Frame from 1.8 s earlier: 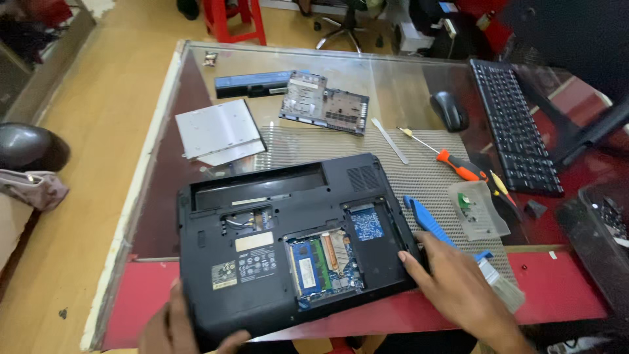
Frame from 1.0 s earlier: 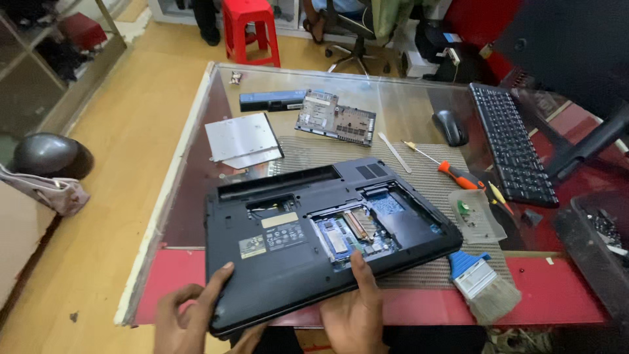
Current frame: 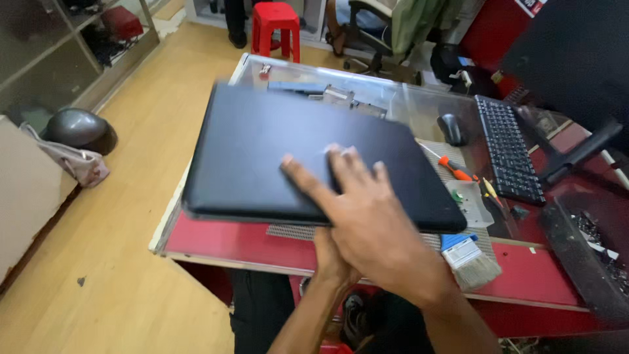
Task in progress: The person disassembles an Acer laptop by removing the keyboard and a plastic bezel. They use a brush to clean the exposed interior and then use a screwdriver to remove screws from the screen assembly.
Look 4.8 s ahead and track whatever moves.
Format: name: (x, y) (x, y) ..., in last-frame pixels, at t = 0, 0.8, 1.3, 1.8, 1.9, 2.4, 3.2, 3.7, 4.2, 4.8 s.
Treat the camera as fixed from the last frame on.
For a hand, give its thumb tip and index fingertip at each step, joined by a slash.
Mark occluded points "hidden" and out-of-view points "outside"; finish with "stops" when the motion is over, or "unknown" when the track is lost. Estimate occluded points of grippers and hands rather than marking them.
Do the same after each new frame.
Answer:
black and grey Acer laptop: (314, 162) (315, 197) (312, 198) (310, 208) (307, 179) (310, 163) stops
black laptop keyboard: hidden hidden hidden (307, 201) (310, 197) (311, 193) (310, 192) (310, 183) (315, 166) (305, 245)
left hand: (337, 214)/(331, 180) (316, 234)/(322, 210) (291, 247)/(321, 221) (296, 257)/(303, 273) (292, 258)/(304, 276) (289, 256)/(304, 290) (300, 189)/(293, 163) (300, 161)/(286, 161) (310, 157)/(291, 151) (296, 271)/(283, 271)
right hand: (336, 217)/(289, 163) (314, 237)/(281, 203) (314, 250)/(313, 205) (333, 178)/(337, 162) (337, 93)/(352, 97) (321, 39)/(335, 51) (366, 199)/(368, 169) (365, 172)/(368, 171) (387, 169)/(392, 159) (387, 256)/(379, 249)

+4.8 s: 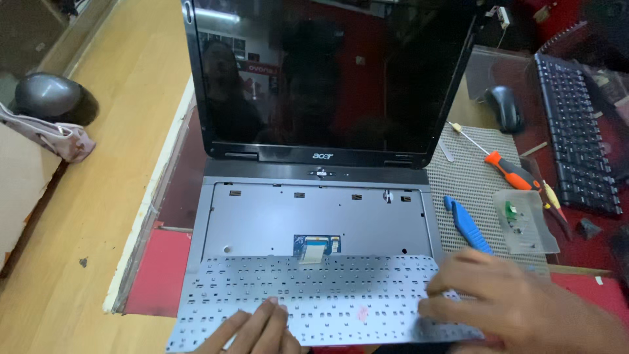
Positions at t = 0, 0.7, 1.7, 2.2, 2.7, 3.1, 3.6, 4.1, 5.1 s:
black laptop keyboard: (314, 300) (324, 307) (298, 308) (627, 262) outside outside (514, 96) (471, 93) (464, 101)
left hand: (303, 340)/(285, 340) outside/(309, 337) (299, 348)/(290, 336) (333, 288)/(329, 255) (325, 289)/(328, 261) (326, 284)/(328, 256) (328, 281)/(329, 258) stops
right hand: (434, 342)/(420, 319) (326, 248)/(322, 238) (346, 342)/(315, 267) (602, 255)/(599, 215) outside outside (484, 55)/(497, 53) (455, 56)/(466, 68) (454, 65)/(441, 65)

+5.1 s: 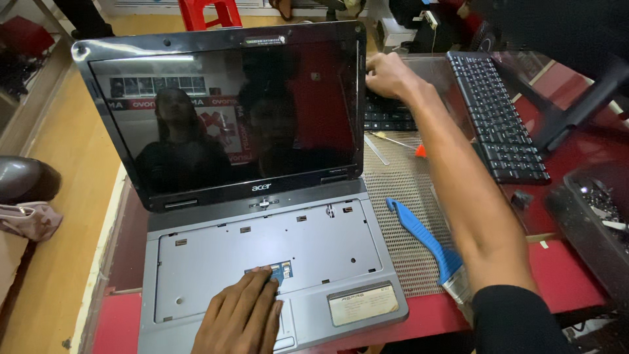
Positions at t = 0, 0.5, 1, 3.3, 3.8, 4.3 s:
orange and black screwdriver: (420, 150) (420, 150) hidden hidden hidden (481, 254)
right hand: (369, 81)/(360, 82) (379, 88)/(385, 95) (401, 140)/(390, 146) unknown

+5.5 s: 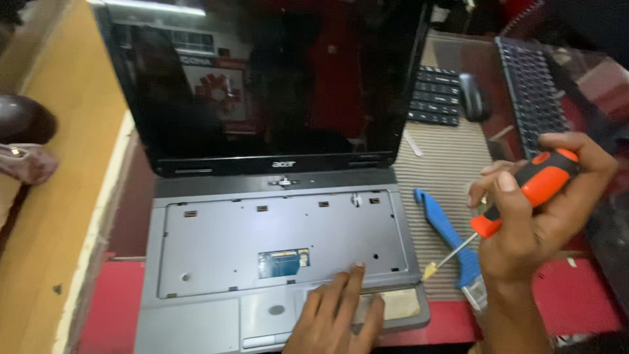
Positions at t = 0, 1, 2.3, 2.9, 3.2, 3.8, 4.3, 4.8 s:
orange and black screwdriver: (496, 216) hidden (464, 219) stops
left hand: (386, 316)/(380, 303) (387, 315)/(386, 294) (380, 160)/(404, 100) (329, 44)/outside (302, 16)/outside (357, 178)/(403, 131) (379, 195)/(397, 195) (391, 202)/(406, 190)

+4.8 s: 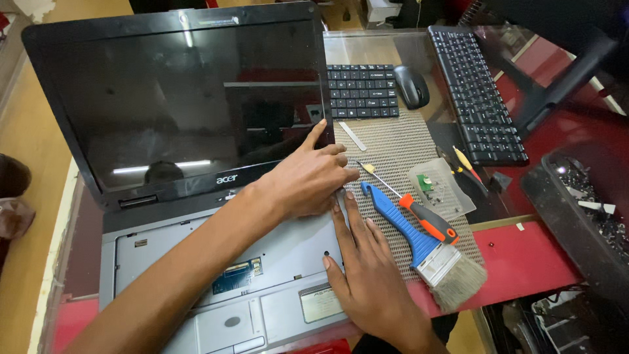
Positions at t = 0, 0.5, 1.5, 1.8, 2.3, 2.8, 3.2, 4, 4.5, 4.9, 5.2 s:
long grey plastic bezel strip: (229, 197) (229, 197) (229, 200) (214, 205) (220, 202) (220, 201) (216, 205) (230, 197) (235, 197) (220, 203) (210, 205)
left hand: (337, 200)/(350, 186) (345, 212)/(360, 180) (338, 199)/(370, 153) (295, 194)/(321, 155) (290, 189)/(303, 167) (260, 192)/(260, 174) (273, 197)/(269, 188) (224, 220)/(225, 200) (224, 222)/(222, 204) (219, 226)/(217, 194) (202, 233)/(202, 184)
right hand: (325, 262)/(335, 210) (327, 265)/(334, 218) (346, 186)/(352, 192) (336, 182)/(347, 196) (339, 181)/(345, 194) (329, 177)/(331, 188) (332, 169)/(336, 186) (321, 178)/(336, 197) (288, 175)/(322, 171) (290, 176)/(320, 168) (282, 172)/(317, 151)

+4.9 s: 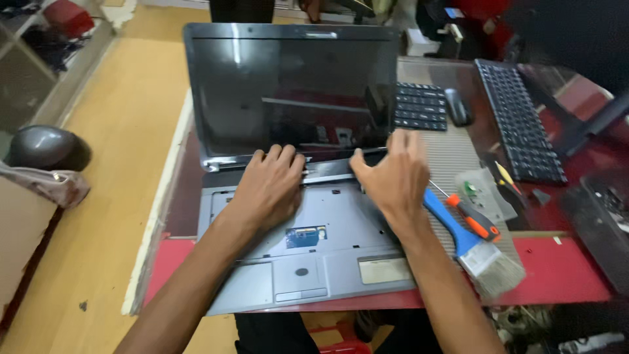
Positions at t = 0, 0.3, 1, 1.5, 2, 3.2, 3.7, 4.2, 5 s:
left hand: (294, 195)/(296, 169) (281, 198)/(287, 159) (255, 185)/(269, 159) (233, 200)/(253, 164) (225, 200)/(253, 169) (233, 183)/(266, 161) (223, 184)/(259, 167) (220, 175)/(260, 157) (211, 153)/(197, 136)
right hand: (362, 160)/(389, 155) (358, 154)/(392, 138) (303, 190)/(298, 163) (297, 188)/(296, 164) (296, 186)/(292, 166) (282, 188)/(296, 158) (282, 188)/(295, 160) (282, 187)/(295, 161) (283, 189)/(289, 162)

